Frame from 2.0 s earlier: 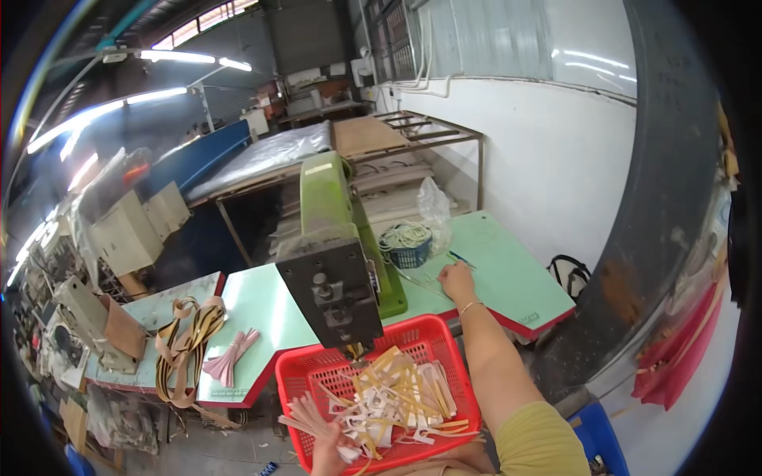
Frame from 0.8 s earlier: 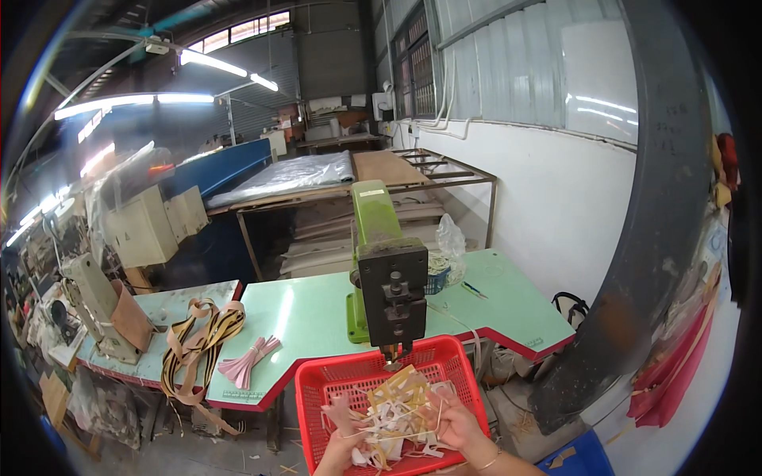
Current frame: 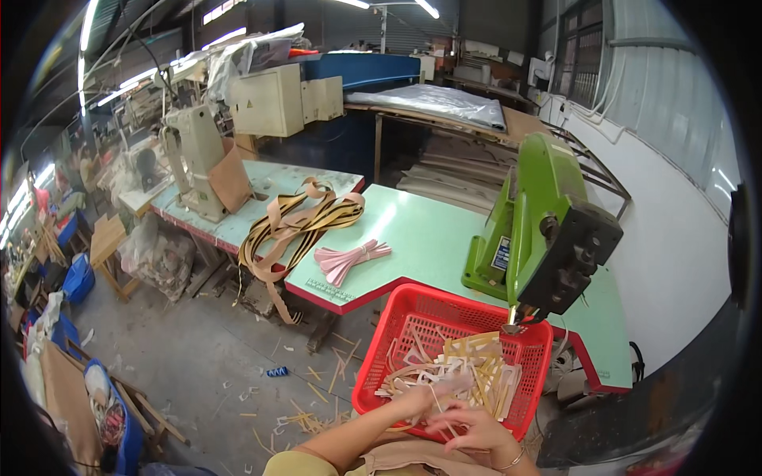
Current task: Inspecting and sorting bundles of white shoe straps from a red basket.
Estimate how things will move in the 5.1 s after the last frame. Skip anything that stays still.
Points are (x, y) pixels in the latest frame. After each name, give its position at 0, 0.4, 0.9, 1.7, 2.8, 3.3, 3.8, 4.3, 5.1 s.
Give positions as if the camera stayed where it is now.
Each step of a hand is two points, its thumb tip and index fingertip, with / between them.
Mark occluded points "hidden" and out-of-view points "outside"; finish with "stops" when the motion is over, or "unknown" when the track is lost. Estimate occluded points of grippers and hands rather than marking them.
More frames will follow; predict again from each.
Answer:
pale beige-pink strap bundle: (438, 392) (449, 398) (414, 382) (386, 269) (401, 283) (385, 263) stops
thin white elastic band: (439, 408) (450, 394) (411, 366) (395, 266) stops
tangle of white and yellow scraps: (419, 375) (419, 375) (419, 375) (449, 377) (407, 385) (407, 385) (421, 373) (309, 377) (309, 377)
large bundle of white straps: hidden hidden hidden hidden (414, 389) (414, 389) (455, 391) (444, 384) (386, 366)
left hand: (440, 397)/(439, 399) (443, 399)/(435, 410) (407, 372)/(404, 362) (442, 386)/(450, 349) (390, 300)/(394, 282) (406, 294)/(401, 270) (403, 362)/(407, 358) (392, 376)/(388, 354) (394, 361)/(388, 350)
right hand: (446, 452)/(436, 416) (456, 406)/(465, 368) (440, 382)/(436, 370) (462, 404)/(479, 380) (429, 414)/(436, 385) (425, 410)/(434, 382) (449, 405)/(473, 374) (460, 390)/(450, 386) (437, 420)/(433, 421)

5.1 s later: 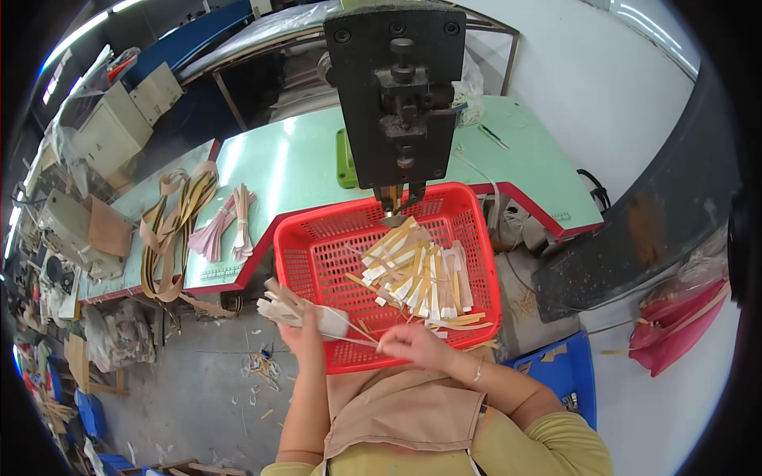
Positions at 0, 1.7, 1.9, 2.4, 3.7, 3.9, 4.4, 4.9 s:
large bundle of white straps: (310, 317) (380, 305) (380, 309) (389, 301) (399, 314) stops
small set of white straps: hidden hidden hidden hidden (406, 291) (401, 268) (396, 242) (385, 242)
left hand: (313, 308)/(302, 299) (373, 323)/(361, 307) (371, 324)/(362, 309) (353, 323)/(343, 310) (394, 284)/(393, 279) (389, 262)/(385, 255) (376, 226)/(372, 232) (367, 224)/(367, 233)
right hand: (384, 350)/(383, 352) (435, 275)/(426, 254) (424, 282)/(414, 267) (414, 307)/(399, 284) (428, 273)/(419, 274) (430, 251)/(421, 249) (429, 230)/(416, 234) (425, 230)/(415, 238)

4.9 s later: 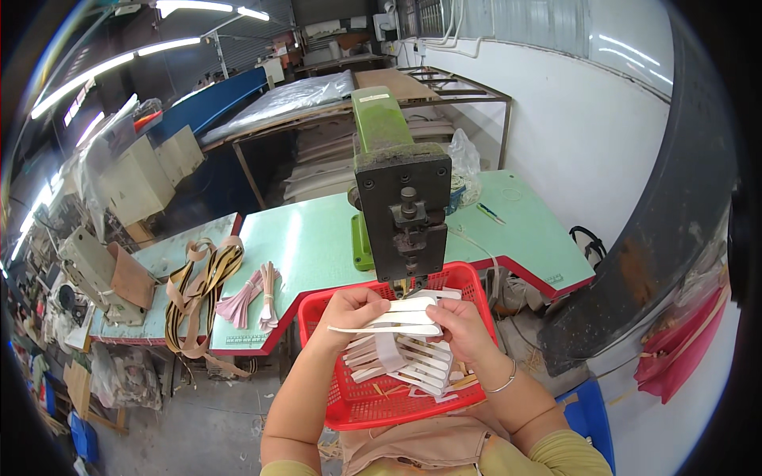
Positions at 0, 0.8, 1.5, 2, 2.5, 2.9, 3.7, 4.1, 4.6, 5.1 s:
small set of white straps: (400, 318) (383, 327) (390, 336) (397, 341) (405, 341) (414, 341) (438, 313) (443, 299) (436, 297) (412, 297)
left hand: (385, 304)/(386, 311) (364, 315)/(363, 322) (372, 330)/(373, 334) (405, 314)/(404, 319) (403, 309)/(406, 318) (402, 312)/(404, 317) (411, 313)/(411, 320) (412, 311)/(412, 319) (403, 311)/(402, 317) (384, 312)/(384, 319)
right hand: (433, 307)/(425, 314) (410, 313)/(405, 320) (413, 310)/(412, 318) (415, 309)/(417, 318) (412, 345)/(403, 344) (422, 342)/(412, 341) (444, 303)/(442, 309) (437, 284)/(440, 286) (428, 284)/(420, 277) (412, 286)/(394, 262)

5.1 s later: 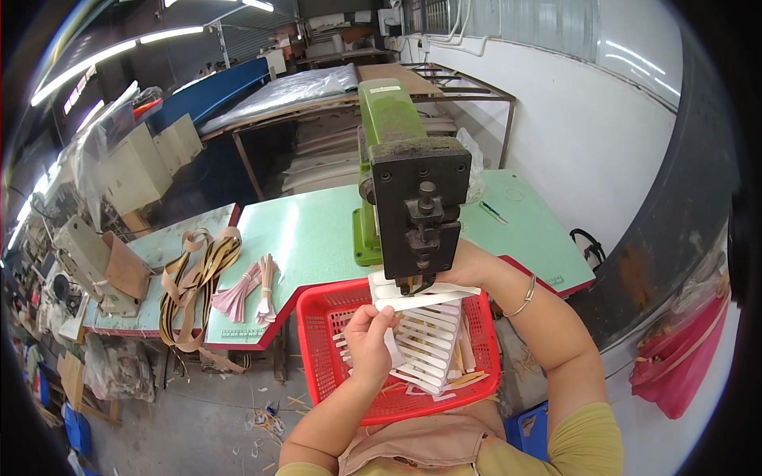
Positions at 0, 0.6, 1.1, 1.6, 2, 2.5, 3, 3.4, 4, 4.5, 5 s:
small set of white straps: (417, 295) (436, 309) (408, 315) (397, 318) (384, 322) (384, 330) (399, 339) (399, 338) (407, 340) (414, 342) (435, 336)
left hand: (387, 309)/(387, 317) (428, 320)/(429, 323) (392, 307)/(394, 311) (378, 305)/(378, 311) (363, 309)/(363, 316) (366, 326)/(368, 330) (390, 339)/(393, 336) (407, 310)/(407, 313) (408, 306)/(411, 313) (406, 310)/(408, 315) (409, 311)/(408, 318)
right hand: (417, 284)/(399, 259) (444, 302)/(440, 294) (439, 300)/(428, 302) (431, 307)/(420, 313) (416, 309)/(406, 314) (414, 308)/(405, 313) (417, 306)/(412, 311) (416, 319)/(409, 314) (421, 324)/(412, 321) (424, 322)/(417, 324) (434, 310)/(427, 310)

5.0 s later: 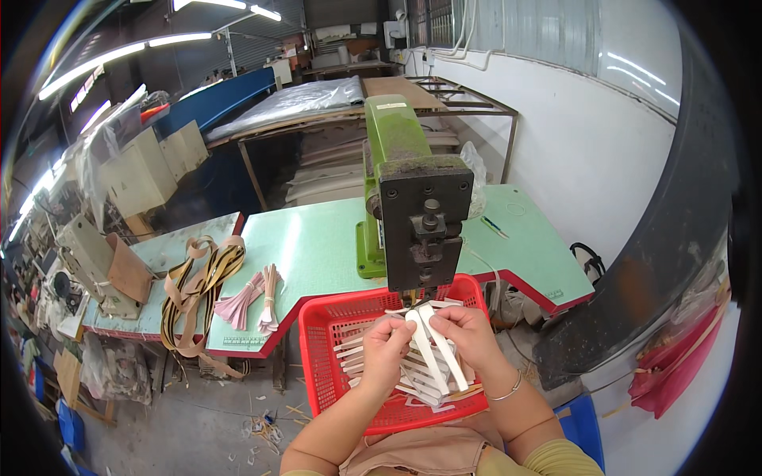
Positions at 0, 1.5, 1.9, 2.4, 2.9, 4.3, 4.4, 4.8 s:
small set of white straps: (435, 347) (431, 312) (412, 312) (409, 357) (408, 363) (407, 320) stops
left hand: (410, 323)/(409, 330) (413, 318)/(409, 329) (396, 320)/(393, 330) (386, 342)/(381, 345) (420, 352)/(413, 351) (398, 319)/(393, 325) (396, 320)/(390, 326) (397, 328)/(392, 334)
right hand: (434, 322)/(428, 322) (441, 296)/(438, 292) (430, 301)/(419, 289) (444, 299)/(439, 298) (443, 329)/(442, 333) (422, 318)/(420, 320) stops

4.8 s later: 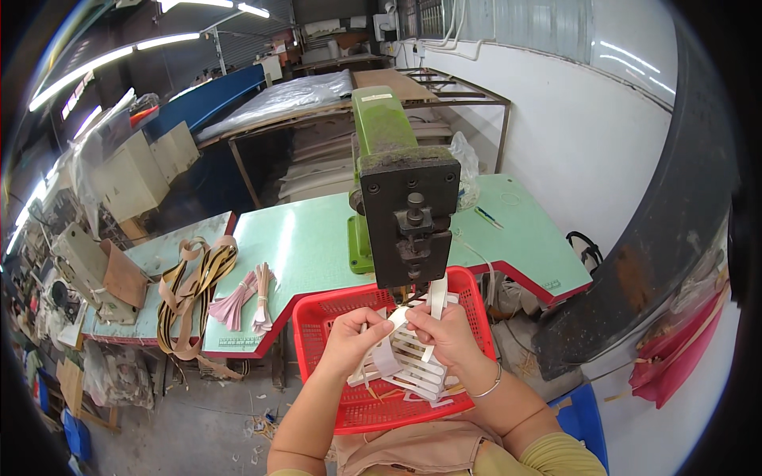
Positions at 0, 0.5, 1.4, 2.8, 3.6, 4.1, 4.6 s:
small set of white straps: (396, 320) (388, 351) (411, 311) (386, 323) (401, 343) (404, 344) (420, 327)
left hand: (390, 325)/(385, 330) (400, 340)/(398, 332) (393, 317)/(389, 317) (365, 333)/(364, 337) (396, 323)/(398, 326) (403, 313)/(403, 316) (404, 315)/(405, 320)
right hand: (412, 313)/(412, 315) (438, 308)/(417, 318) (428, 310)/(423, 316) (404, 319)/(399, 327) (411, 319)/(408, 325) (404, 334)/(402, 337) (422, 333)/(418, 336)

